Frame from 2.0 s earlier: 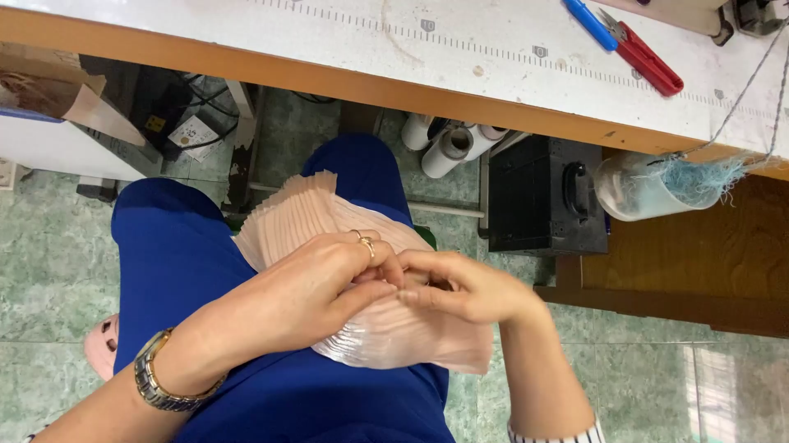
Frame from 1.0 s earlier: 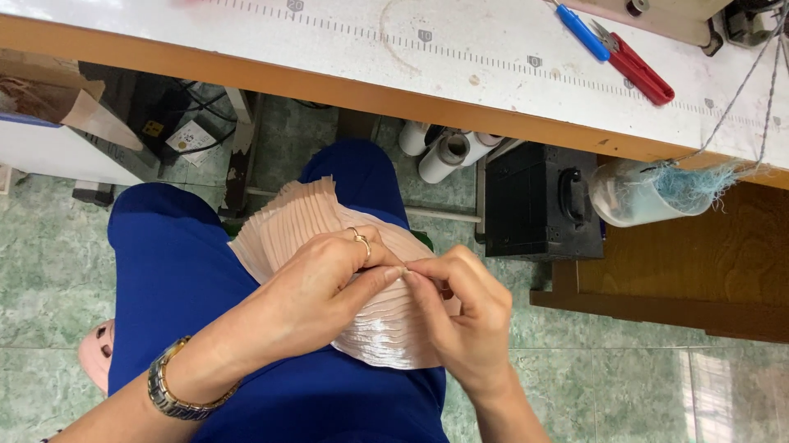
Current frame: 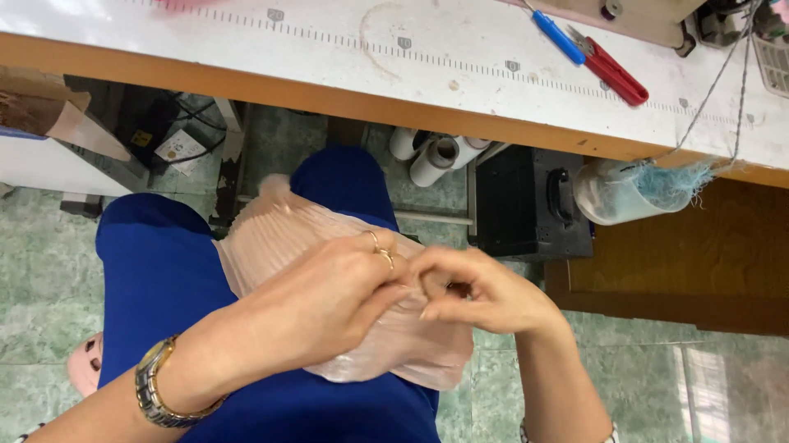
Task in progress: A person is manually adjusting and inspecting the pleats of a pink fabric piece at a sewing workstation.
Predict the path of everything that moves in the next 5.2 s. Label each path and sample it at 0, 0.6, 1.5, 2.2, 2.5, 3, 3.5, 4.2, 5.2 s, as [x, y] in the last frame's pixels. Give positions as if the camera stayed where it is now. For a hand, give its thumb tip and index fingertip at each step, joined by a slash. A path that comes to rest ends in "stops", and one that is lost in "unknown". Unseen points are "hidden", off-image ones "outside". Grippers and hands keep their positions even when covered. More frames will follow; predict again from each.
pink pleated fabric piece: [351, 283] [326, 301] [335, 305] [347, 301] [361, 301] [347, 303] stops
left hand: [410, 288]/[407, 303] [339, 206]/[337, 215] [349, 246]/[344, 266] [380, 264]/[382, 254] [348, 261]/[363, 252] [364, 257]/[382, 271] [365, 254]/[366, 281] [357, 262]/[352, 282] [335, 266]/[345, 284]
right hand: [419, 316]/[403, 284] [473, 435]/[468, 421] [379, 267]/[380, 248] [424, 249]/[421, 258] [458, 239]/[458, 250] [409, 255]/[403, 252] [410, 250]/[404, 262] [409, 272]/[410, 280] [405, 262]/[394, 251]

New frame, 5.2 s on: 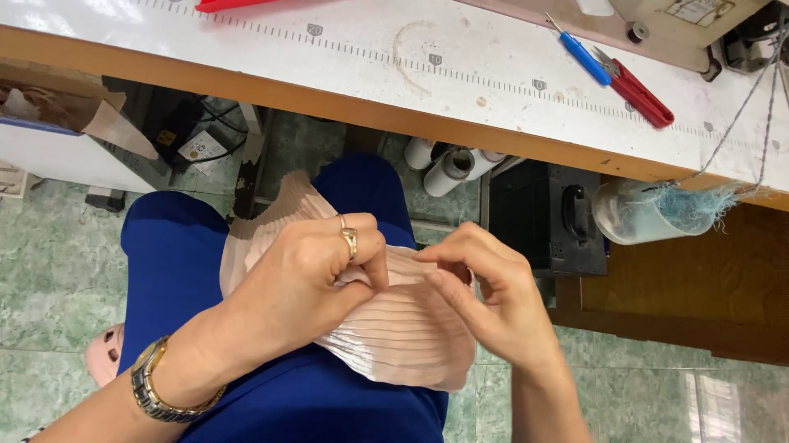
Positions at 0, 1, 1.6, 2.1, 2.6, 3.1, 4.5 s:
left hand: [361, 272]/[371, 291] [400, 285]/[394, 293] [394, 269]/[387, 305] [380, 252]/[330, 286] [385, 269]/[375, 292] [396, 275]/[387, 293] [349, 251]/[342, 269]
right hand: [429, 272]/[418, 261] [431, 274]/[431, 282] [398, 284]/[400, 276] [476, 249]/[470, 264] [427, 284]/[428, 285] [441, 259]/[444, 267] [402, 261]/[388, 254]

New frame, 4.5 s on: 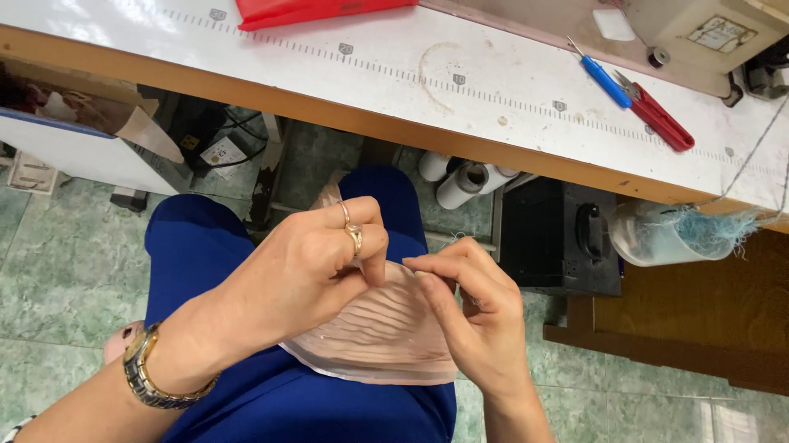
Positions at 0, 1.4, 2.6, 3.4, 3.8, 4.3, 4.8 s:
pink pleated fabric piece: [370, 314] [347, 312] [356, 317] [354, 314] [352, 316] [363, 317] [370, 315]
left hand: [368, 261]/[362, 278] [339, 260]/[337, 249] [338, 258]/[321, 276] [357, 258]/[355, 282] [365, 262]/[365, 289] [377, 276]/[382, 268] [375, 264]/[375, 284]
right hand: [419, 273]/[405, 266] [416, 248]/[411, 258] [384, 251]/[386, 263] [399, 260]/[396, 256] [391, 261]/[391, 274] [483, 238]/[477, 251] [428, 272]/[431, 284]

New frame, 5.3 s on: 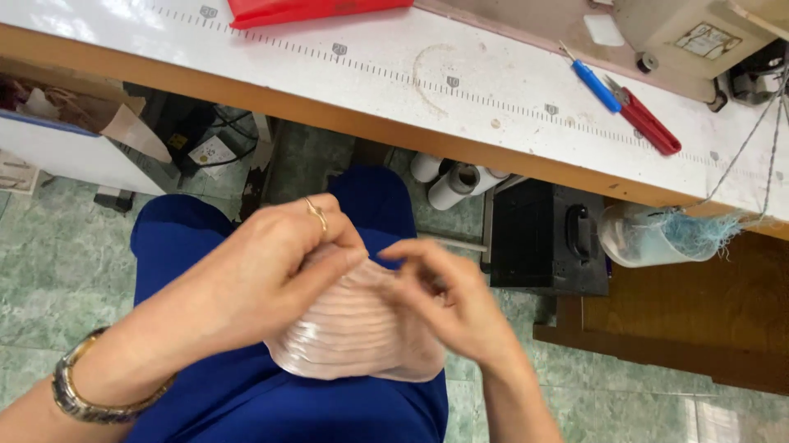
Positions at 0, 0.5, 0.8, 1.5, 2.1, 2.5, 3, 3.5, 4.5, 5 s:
left hand: [355, 251]/[349, 275] [347, 269]/[342, 289] [338, 273]/[340, 295] [369, 269]/[369, 265] [361, 259]/[360, 282] [366, 255]/[365, 285] [366, 253]/[362, 283] [378, 250]/[372, 264] [340, 264]/[345, 280] [350, 266]/[346, 282]
right hand: [391, 282]/[382, 259] [386, 279]/[377, 268] [374, 275]/[369, 278] [427, 251]/[425, 257] [407, 258]/[401, 261] [390, 267]/[381, 266] [414, 264]/[406, 266] [408, 267]/[406, 271] [407, 261]/[394, 263] [382, 268]/[379, 273]

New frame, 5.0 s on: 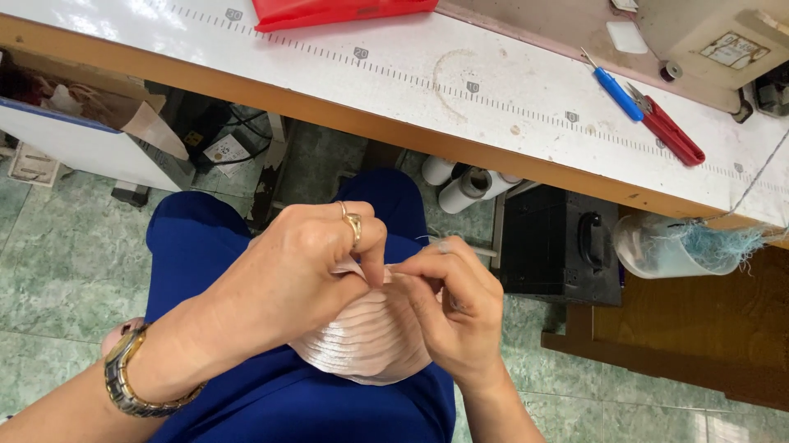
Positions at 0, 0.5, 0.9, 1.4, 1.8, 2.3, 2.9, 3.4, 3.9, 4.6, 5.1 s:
left hand: [368, 268]/[364, 284] [385, 276]/[387, 288] [381, 253]/[391, 275] [395, 257]/[409, 282] [382, 256]/[396, 275] [391, 258]/[406, 283] [399, 265]/[404, 268] [381, 273]/[381, 276] [383, 263]/[358, 283] [399, 273]/[395, 273] [395, 258]/[410, 275]
right hand: [399, 271]/[396, 276] [419, 271]/[414, 279] [440, 248]/[430, 252] [421, 272]/[411, 266] [452, 263]/[448, 263] [418, 270]/[413, 268] [453, 263]/[449, 269] [425, 264]/[409, 257] [400, 273]/[398, 274] [443, 254]/[445, 259] [423, 271]/[420, 264]

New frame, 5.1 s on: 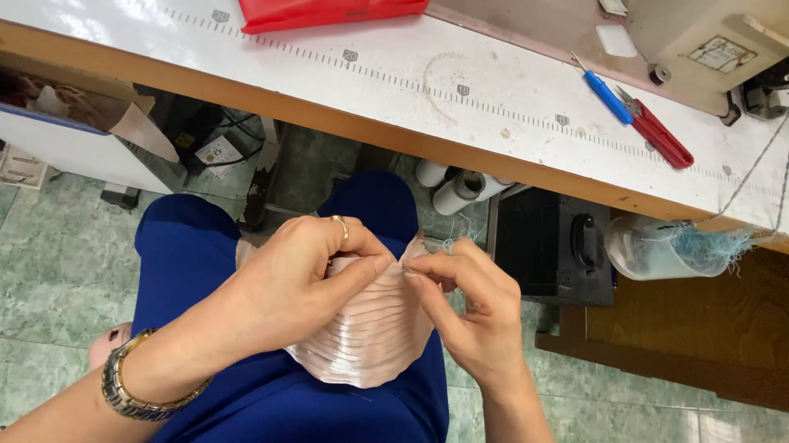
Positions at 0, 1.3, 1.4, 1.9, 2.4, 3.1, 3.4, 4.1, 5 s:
left hand: [383, 262]/[400, 279] [384, 264]/[375, 282] [374, 265]/[371, 288] [373, 268]/[382, 277] [376, 275]/[367, 284] [349, 272]/[349, 300] [354, 281]/[354, 298] [384, 289]/[386, 286] [392, 277]/[414, 292]
right hand: [413, 275]/[409, 268] [423, 283]/[414, 265] [416, 278]/[420, 283] [442, 255]/[440, 259] [398, 276]/[386, 257] [407, 287]/[401, 266] [392, 286]/[389, 288] [439, 254]/[439, 258] [417, 281]/[411, 270]

